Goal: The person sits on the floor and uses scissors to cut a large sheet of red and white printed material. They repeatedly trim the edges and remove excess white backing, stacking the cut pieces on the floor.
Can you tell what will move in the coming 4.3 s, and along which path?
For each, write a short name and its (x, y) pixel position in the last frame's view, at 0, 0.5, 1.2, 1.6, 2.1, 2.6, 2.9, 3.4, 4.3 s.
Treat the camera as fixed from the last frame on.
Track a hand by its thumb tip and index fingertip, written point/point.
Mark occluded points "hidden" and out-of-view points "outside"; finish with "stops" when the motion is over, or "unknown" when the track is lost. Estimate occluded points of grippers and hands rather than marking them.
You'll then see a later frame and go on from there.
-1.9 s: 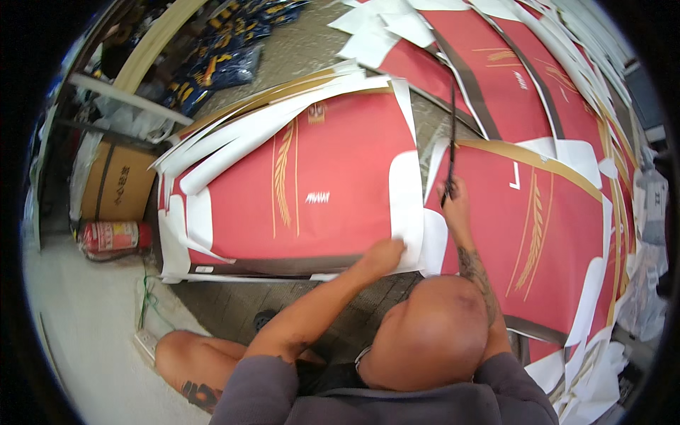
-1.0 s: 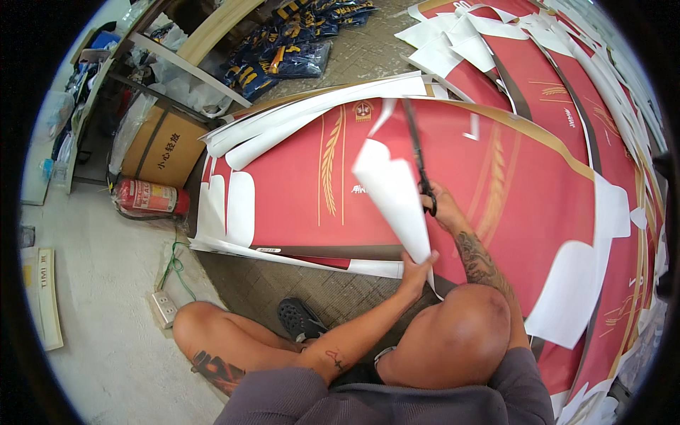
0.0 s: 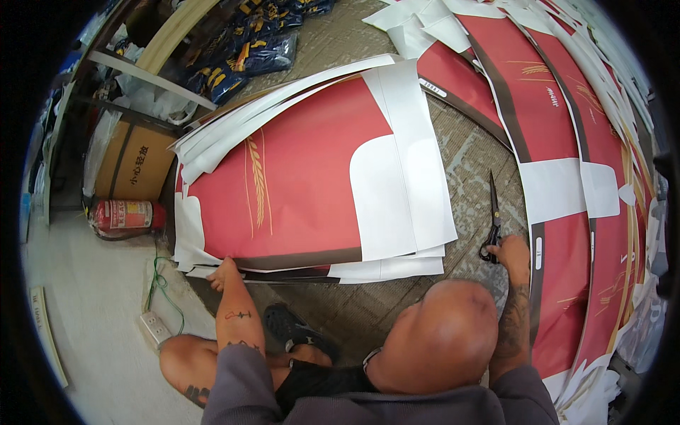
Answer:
black tailor scissors: (494, 225) (493, 227) (493, 227) (493, 227) (493, 227) (493, 227) (493, 227) (494, 221) (568, 151)
stack of red and white printed panels: (308, 181) (299, 183) (294, 173) (294, 166) (292, 156) (292, 158) (299, 167) (297, 187) (301, 188)
red jersey back print, number 7: (313, 175) (291, 183) (284, 175) (284, 171) (282, 160) (280, 162) (289, 171) (286, 192) (292, 188)
left hand: (228, 258)/(207, 281) (253, 256)/(261, 257) (279, 248)/(286, 244) (307, 244)/(309, 244) (303, 215)/(306, 215) (315, 223)/(316, 224) (301, 244)/(300, 244) (278, 267)/(275, 272) (435, 287)/(451, 246)
right hand: (493, 244)/(503, 240) (395, 235)/(418, 206) (411, 211)/(428, 200) (428, 162)/(425, 164) (403, 225)/(401, 229) (395, 189)/(389, 196) (391, 228)/(388, 227) (479, 242)/(494, 236) (567, 171)/(576, 175)

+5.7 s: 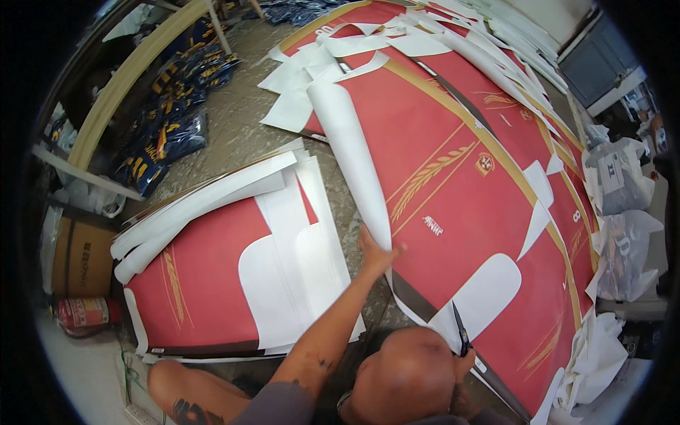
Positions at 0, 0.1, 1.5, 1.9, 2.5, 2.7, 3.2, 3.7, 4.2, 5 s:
black tailor scissors: (462, 331) (456, 331) (426, 308) (414, 318) (415, 257) (412, 198) (405, 266) (340, 199) (377, 244) (432, 241)
red jersey front print with crest: (425, 175) (421, 184) (304, 199) (297, 198) (294, 219) (282, 235) (268, 214) (243, 230) (207, 234) (195, 188)
red jersey back print, number 7: (531, 319) (531, 318) (508, 213) (502, 208) (497, 232) (493, 237) (493, 237) (436, 242) (308, 239) (291, 221)
left hand: (401, 247)/(361, 225) (370, 224)/(336, 211) (392, 302)/(401, 289) (381, 295)/(383, 292) (382, 325)/(379, 325) (381, 342)/(381, 344) (363, 315)/(363, 310) (380, 313)/(378, 303) (237, 283)/(227, 291) (215, 247)/(209, 247)
right hand: (462, 355)/(466, 353) (460, 358)/(463, 355) (426, 357)/(418, 352) (417, 361)/(410, 357) (415, 268)/(401, 271) (413, 208)/(402, 209) (412, 287)/(424, 275) (332, 238)/(328, 234) (383, 273)/(383, 264) (422, 263)/(436, 260)

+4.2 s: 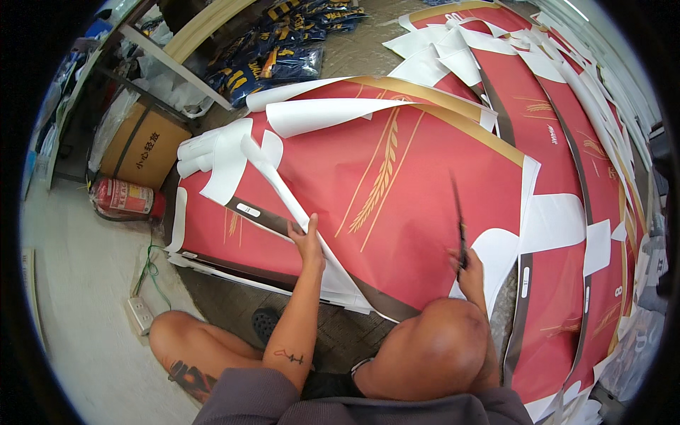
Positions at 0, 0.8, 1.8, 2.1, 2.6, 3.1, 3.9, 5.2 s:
black tailor scissors: (461, 228) (499, 250) (476, 205) (460, 194) (430, 188) (414, 146) (580, 201) (474, 331)
red jersey front print with crest: (297, 159) (301, 112) hidden hidden hidden hidden hidden hidden
red jersey back print, number 7: (409, 197) (391, 176) (306, 208) (302, 226) (296, 223) (305, 209) (283, 216) (283, 216)
red jersey front print with crest: (531, 117) (531, 117) (531, 117) (531, 117) (531, 117) (531, 117) (531, 117) (473, 176)
red jersey back print, number 8: (552, 313) (552, 313) (552, 313) (552, 313) (552, 313) (552, 313) (552, 313) (567, 322)
left hand: (311, 215)/(294, 221) (300, 175)/(292, 172) (246, 283)/(243, 292) (247, 303)/(244, 315) (262, 293)/(254, 297) (284, 283)/(276, 293) (453, 265)/(460, 215) (464, 306)/(461, 309)
right hand: (452, 259)/(455, 251) (480, 269)/(493, 271) (463, 227)/(470, 226) (455, 221)/(463, 214) (423, 221)/(432, 212) (420, 180)/(427, 167) (584, 225)/(588, 221) (427, 389)/(420, 385)

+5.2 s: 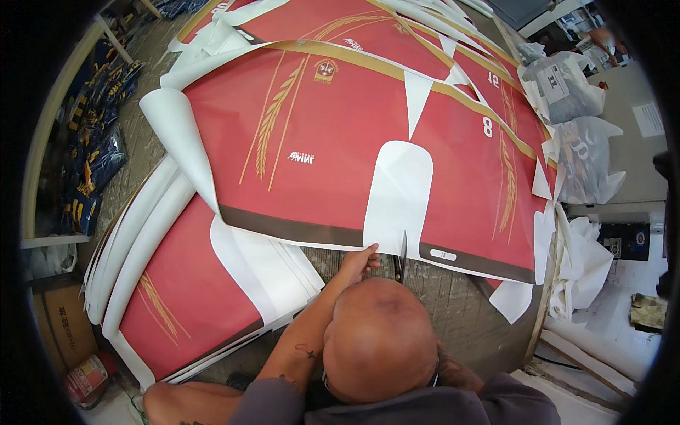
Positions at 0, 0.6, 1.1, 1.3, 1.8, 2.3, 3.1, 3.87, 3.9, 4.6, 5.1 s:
black tailor scissors: (402, 260) (412, 182) (433, 127) (402, 210) (417, 199) (305, 109) (396, 200) (409, 163) (404, 157) (360, 124) (386, 166)
red jersey front print with crest: (287, 138) (291, 149) (285, 159) (272, 154) (268, 156) (200, 169) (164, 199) hidden hidden hidden hidden
red jersey back print, number 8: (483, 191) (477, 198) (477, 198) (477, 198) (477, 198) (382, 151) (261, 134) (193, 184) (175, 185) (180, 272) (175, 260)
red jersey front print with crest: (335, 30) (335, 30) (335, 30) (335, 30) (335, 30) (335, 30) (335, 30) (335, 30) (335, 30) (343, 47) (318, 65)
red jersey back print, number 14: hidden hidden hidden hidden hidden hidden (471, 194) (471, 194) (471, 194) (465, 175) (470, 193)
left hand: (375, 247)/(375, 252) (373, 276)/(371, 284) (344, 306)/(343, 307) (331, 263)/(328, 258) (191, 186)/(192, 166) (320, 268)/(292, 226) (224, 196)/(224, 201) (106, 199)/(98, 195) (91, 226)/(91, 220) (201, 374)/(201, 372) (228, 237)/(220, 228)
right hand: (403, 338)/(397, 337) (412, 192)/(392, 193) (419, 147)/(423, 154) (400, 242)/(419, 229) (427, 228)/(430, 217) (288, 160)/(292, 142) (389, 239)/(394, 233) (398, 195)/(405, 197) (396, 185)/(403, 188) (374, 138)/(373, 128) (391, 186)/(400, 190)

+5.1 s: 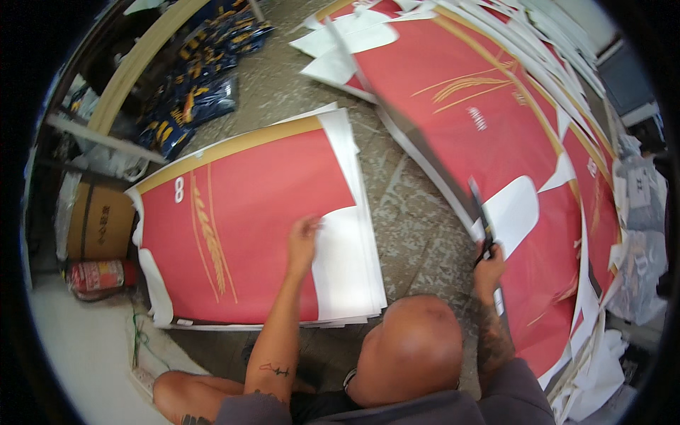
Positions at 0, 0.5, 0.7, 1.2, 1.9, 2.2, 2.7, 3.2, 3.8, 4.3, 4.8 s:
black tailor scissors: (483, 223) (447, 336) (448, 333) (451, 327) (534, 246) (534, 245) (516, 269) (451, 303) (514, 251) (343, 171) (463, 245)
red jersey front print with crest: (452, 101) (433, 166) (435, 169) (451, 177) (465, 188) (463, 187) (453, 186) (435, 171) (328, 182) (242, 180) (290, 290)
red jersey back print, number 14: (542, 276) (551, 308) (548, 312) (550, 318) (549, 332) (549, 332) (549, 332) (549, 332) (544, 317) (450, 208) (286, 185)
left hand: (318, 227)/(313, 215) (408, 251)/(412, 251) (423, 273)/(425, 276) (451, 308)/(447, 310) (418, 337)/(409, 347) (414, 338)/(405, 352) (396, 294)/(379, 289) (324, 117)/(310, 102) (221, 223)/(201, 220) (352, 264)/(335, 257) (219, 217)/(211, 217)
right hand: (481, 243)/(486, 249) (422, 387)/(423, 387) (414, 389)/(414, 388) (418, 367)/(416, 363) (520, 253)/(516, 248) (527, 247)/(523, 247) (490, 281)/(501, 285) (442, 326)/(462, 319) (499, 270)/(502, 272) (339, 210)/(343, 208) (452, 270)/(455, 267)

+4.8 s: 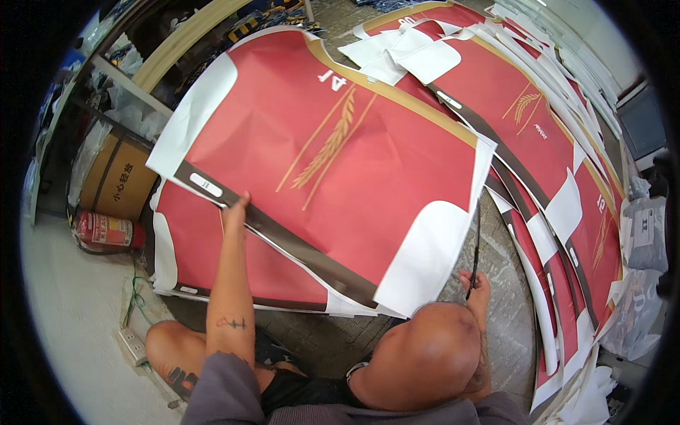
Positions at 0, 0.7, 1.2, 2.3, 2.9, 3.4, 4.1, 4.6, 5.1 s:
black tailor scissors: (475, 255) (465, 246) (474, 214) (455, 90) (352, 127) (445, 302) (434, 279) (467, 165) (466, 187)
red jersey front print with crest: (308, 271) (443, 243) (420, 250) (292, 140) (267, 140) hidden hidden hidden hidden
red jersey back print, number 14: (324, 170) (337, 179) (327, 182) (281, 238) (275, 242) stops
red jersey print sheet, number 15: (547, 170) (547, 170) (547, 170) (518, 132) (472, 147) (437, 178) (432, 190) (419, 197) (417, 196)
left hand: (246, 193)/(237, 193) (253, 219)/(255, 220) (209, 194)/(200, 190) (220, 315)/(218, 312) (351, 250)/(339, 227) (344, 209)/(350, 209) (421, 267)/(416, 270) (405, 298)/(398, 304) (385, 298)/(381, 303)
right hand: (462, 278)/(465, 276) (450, 260)/(451, 261) (466, 219)/(466, 222) (479, 111)/(478, 99) (355, 163)/(354, 156) (440, 353)/(437, 353) (432, 301)/(419, 301) (465, 166)/(453, 170) (463, 199)/(456, 203)

